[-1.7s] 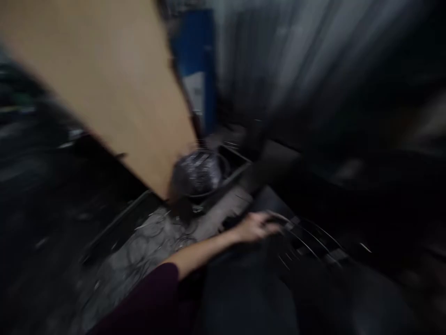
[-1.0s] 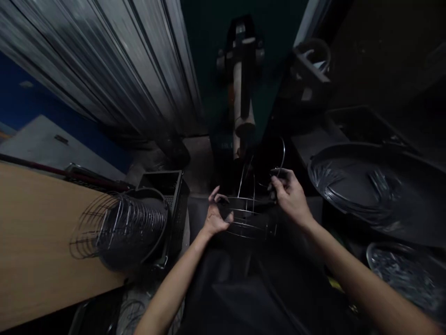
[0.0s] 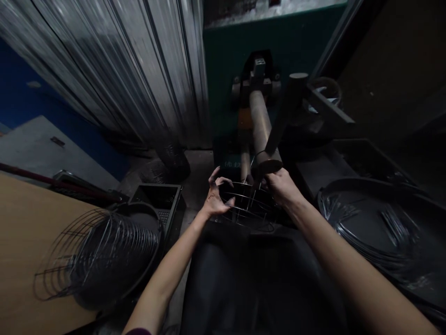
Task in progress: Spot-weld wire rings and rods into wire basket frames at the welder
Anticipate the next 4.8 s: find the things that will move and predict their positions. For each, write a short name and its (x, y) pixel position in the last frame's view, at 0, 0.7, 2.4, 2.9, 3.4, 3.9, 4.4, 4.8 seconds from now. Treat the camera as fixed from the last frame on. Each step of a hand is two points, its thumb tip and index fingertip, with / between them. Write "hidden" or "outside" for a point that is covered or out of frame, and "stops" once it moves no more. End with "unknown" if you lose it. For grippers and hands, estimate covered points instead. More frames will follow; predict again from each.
wire basket frame with arched handles: (249, 200) (248, 202) (270, 264) (269, 261) (261, 255) (267, 266) (270, 257) (262, 219)
left hand: (236, 199)/(218, 168) (234, 195)/(218, 163) (288, 246)/(292, 246) (260, 207)/(258, 202) (263, 203)/(265, 197) (253, 236)/(257, 216) (253, 264)/(255, 236) (254, 226)/(243, 204)
right hand: (257, 167)/(261, 165) (253, 163)/(258, 166) (270, 201)/(263, 191) (279, 276)/(273, 274) (290, 282)/(281, 281) (276, 267)/(275, 266) (267, 231)/(273, 230) (264, 186)/(269, 185)

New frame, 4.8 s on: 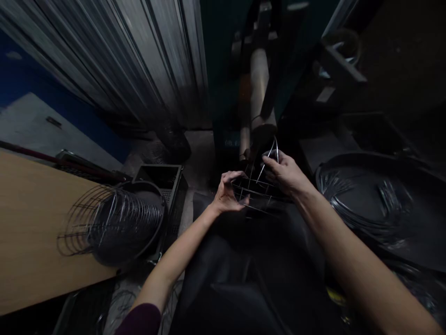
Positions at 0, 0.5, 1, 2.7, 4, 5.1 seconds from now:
wire basket frame with arched handles: (256, 189) (251, 176) (252, 175) (246, 177) (254, 228) (261, 247)
left hand: (248, 197)/(238, 176) (243, 183)/(231, 159) unknown
right hand: (259, 156)/(265, 157) (252, 143)/(260, 145) (252, 137)/(262, 141) (249, 138)/(260, 142) (255, 199)/(260, 200) (301, 202)/(286, 191)

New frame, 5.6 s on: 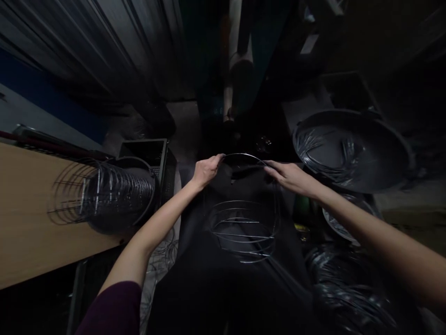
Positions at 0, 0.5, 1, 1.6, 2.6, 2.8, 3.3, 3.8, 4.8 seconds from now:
wire basket frame with arched handles: (244, 216) (245, 220) (245, 211) (246, 197) (239, 195) (235, 194) (235, 190) (232, 187) (218, 147)
left hand: (223, 161)/(226, 157) (227, 160)/(227, 156) (226, 147)/(230, 142) (221, 122)/(223, 120) (217, 120)/(217, 126) (215, 121)/(215, 126) (215, 120)/(215, 125) (194, 177)/(196, 183) (195, 141)/(201, 143)
right hand: (264, 169)/(259, 166) (260, 162)/(255, 162) (256, 151)/(243, 140) (251, 124)/(242, 118) (245, 119)/(249, 125) (243, 119)/(245, 125) (250, 122)/(248, 131) (286, 134)/(276, 138) unknown

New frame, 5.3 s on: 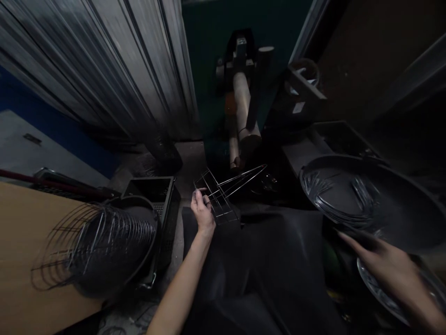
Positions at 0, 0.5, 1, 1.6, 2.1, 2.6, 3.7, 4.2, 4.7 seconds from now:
wire basket frame with arched handles: (223, 193) (218, 191) (217, 189) (218, 190) (215, 185) (221, 201) (228, 200) (213, 200) (215, 195)
short metal wire piece: hidden (245, 177) (241, 173) (244, 172) (239, 170) hidden hidden hidden hidden
left hand: (198, 189)/(204, 192) (194, 190)/(203, 193) (194, 186)/(202, 189) (195, 180)/(202, 184) (191, 175)/(199, 179) (208, 223)/(206, 216) (203, 194)/(208, 197) (192, 194)/(198, 197) (190, 192)/(197, 196)
right hand: (323, 227)/(325, 230) (247, 180)/(249, 181) (242, 178)/(247, 179) (245, 175)/(250, 176) (241, 187)/(243, 190) (232, 197)/(232, 203) (378, 285)/(390, 291) unknown

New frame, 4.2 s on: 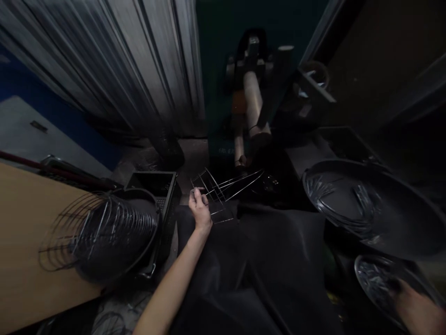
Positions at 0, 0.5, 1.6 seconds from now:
short metal wire piece: hidden (256, 182) (248, 167)
left hand: (198, 186)/(203, 190) (196, 185)/(202, 189) (199, 174)/(205, 178)

